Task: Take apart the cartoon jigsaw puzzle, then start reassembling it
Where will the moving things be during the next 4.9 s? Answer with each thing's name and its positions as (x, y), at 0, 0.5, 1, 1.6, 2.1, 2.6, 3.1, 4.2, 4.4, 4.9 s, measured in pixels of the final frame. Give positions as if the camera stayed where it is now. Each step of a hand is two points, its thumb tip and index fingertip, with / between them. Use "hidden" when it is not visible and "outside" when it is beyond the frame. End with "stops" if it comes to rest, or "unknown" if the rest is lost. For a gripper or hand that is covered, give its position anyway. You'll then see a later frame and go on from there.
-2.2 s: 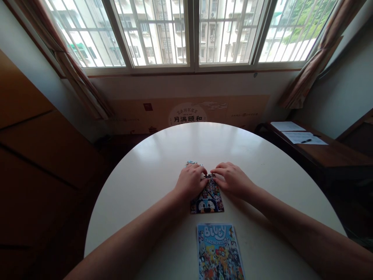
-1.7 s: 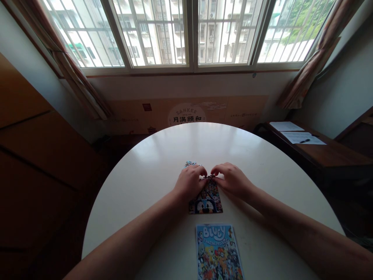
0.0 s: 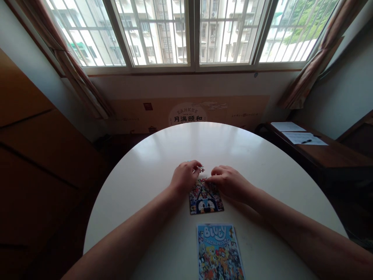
small jigsaw piece: (202, 170) (190, 165) (184, 169) (184, 169) (184, 169) (184, 169) (184, 169) (184, 169) (184, 169) hidden
small jigsaw piece: hidden (212, 179) (213, 176) (212, 174) (212, 174) (212, 176) (214, 173) (212, 174) (212, 172) (208, 171)
left hand: (199, 170)/(202, 168) (193, 165)/(196, 164) (210, 183)/(208, 186) (210, 183)/(210, 187) (210, 182)/(208, 185) (208, 183)/(210, 185) (210, 179)/(209, 174) (209, 180)/(208, 183) (210, 182)/(209, 184) (212, 181)/(208, 178)
right hand: (214, 181)/(206, 182) (216, 177)/(207, 170) (216, 176)/(209, 172) (215, 174)/(209, 172) (217, 175)/(209, 172) (216, 176)/(208, 173) (216, 172)/(211, 170) (214, 175)/(209, 172) (213, 172)/(210, 171) (219, 169)/(214, 169)

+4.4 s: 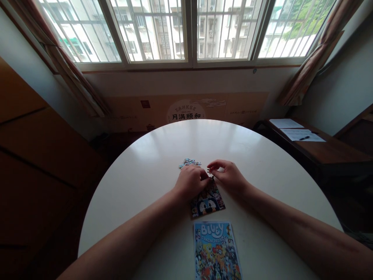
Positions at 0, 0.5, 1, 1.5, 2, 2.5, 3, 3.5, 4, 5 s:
small jigsaw piece: (209, 170) (205, 169) (201, 168) (201, 168) (201, 168) hidden hidden hidden hidden hidden
small jigsaw piece: hidden hidden hidden hidden hidden hidden (208, 178) (208, 178) (208, 177) (208, 169)
left hand: (208, 180)/(207, 182) (209, 179)/(205, 176) (185, 153)/(187, 165) (197, 174)/(198, 177) (196, 179)/(193, 182) (203, 180)/(203, 180) stops
right hand: (211, 170)/(207, 169) (216, 166)/(212, 167) (211, 168)/(203, 169) (213, 166)/(206, 171) (211, 174)/(207, 173) (210, 179)/(207, 178) (215, 177)/(210, 172) (215, 168)/(210, 166) (212, 178)/(210, 179) (216, 170)/(211, 173)

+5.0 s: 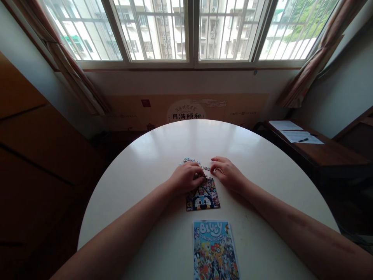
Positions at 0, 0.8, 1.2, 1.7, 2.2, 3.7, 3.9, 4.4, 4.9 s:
small jigsaw piece: hidden (204, 176) (204, 176) (204, 177) (207, 167) (204, 165) stops
left hand: (203, 179)/(203, 179) (198, 177)/(201, 177) (199, 176)/(201, 177) (200, 176)/(202, 177) (200, 177)/(202, 177) (195, 175)/(203, 175) (193, 177)/(203, 175) (194, 180)/(203, 178) (195, 175)/(200, 172)
right hand: (215, 169)/(210, 172) (208, 177)/(206, 176) (208, 177)/(206, 177) (208, 179)/(206, 180) (213, 168)/(207, 163) (212, 186)/(202, 188) stops

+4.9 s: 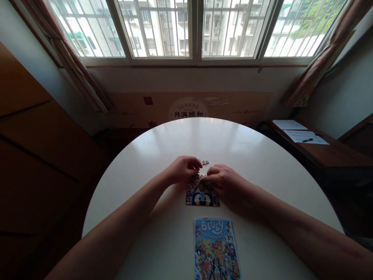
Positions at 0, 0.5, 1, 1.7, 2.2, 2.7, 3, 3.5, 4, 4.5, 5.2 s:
left hand: (197, 173)/(202, 170) (196, 173)/(202, 171) (191, 164)/(195, 162) (199, 173)/(202, 173) (198, 168)/(200, 170) (193, 164)/(193, 165) (191, 168)/(187, 169) (192, 179)/(192, 177) (191, 181)/(191, 179) (193, 181)/(196, 182) (194, 181)/(197, 183)
right hand: (212, 184)/(201, 184) (210, 186)/(199, 183) (209, 186)/(198, 183) (211, 184)/(200, 183) (210, 184)/(200, 183) (212, 184)/(200, 183) (210, 184)/(200, 183) (212, 179)/(203, 173) (208, 182)/(203, 176) (208, 184)/(202, 186) (208, 185)/(200, 186)

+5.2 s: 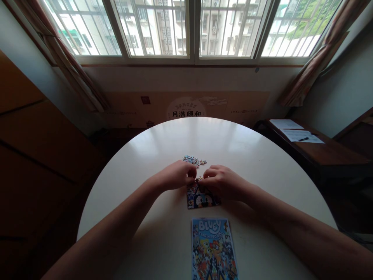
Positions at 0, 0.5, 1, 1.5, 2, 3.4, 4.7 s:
small jigsaw piece: hidden hidden (193, 178) (193, 175) (192, 175) (183, 169) (179, 164)
small jigsaw piece: hidden hidden hidden hidden (198, 179) (206, 168) (203, 166)
left hand: (191, 181)/(194, 183) (193, 181)/(197, 182) (193, 177)/(198, 177) (192, 177)/(195, 176) (192, 178)/(194, 175) (184, 166)/(187, 166) (203, 181)/(198, 180)
right hand: (206, 185)/(198, 186) (206, 185)/(194, 187) (205, 186)/(194, 187) (204, 186)/(193, 187) (204, 188)/(193, 188) (210, 168)/(207, 168) (214, 177)/(210, 174)

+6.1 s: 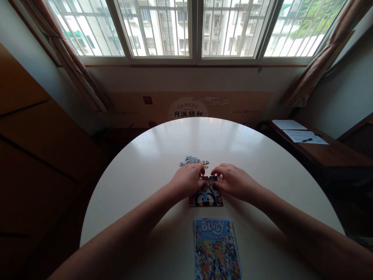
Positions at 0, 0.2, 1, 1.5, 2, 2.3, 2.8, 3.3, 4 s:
left hand: (203, 182)/(203, 177) (203, 181)/(203, 177) (204, 181)/(208, 182) stops

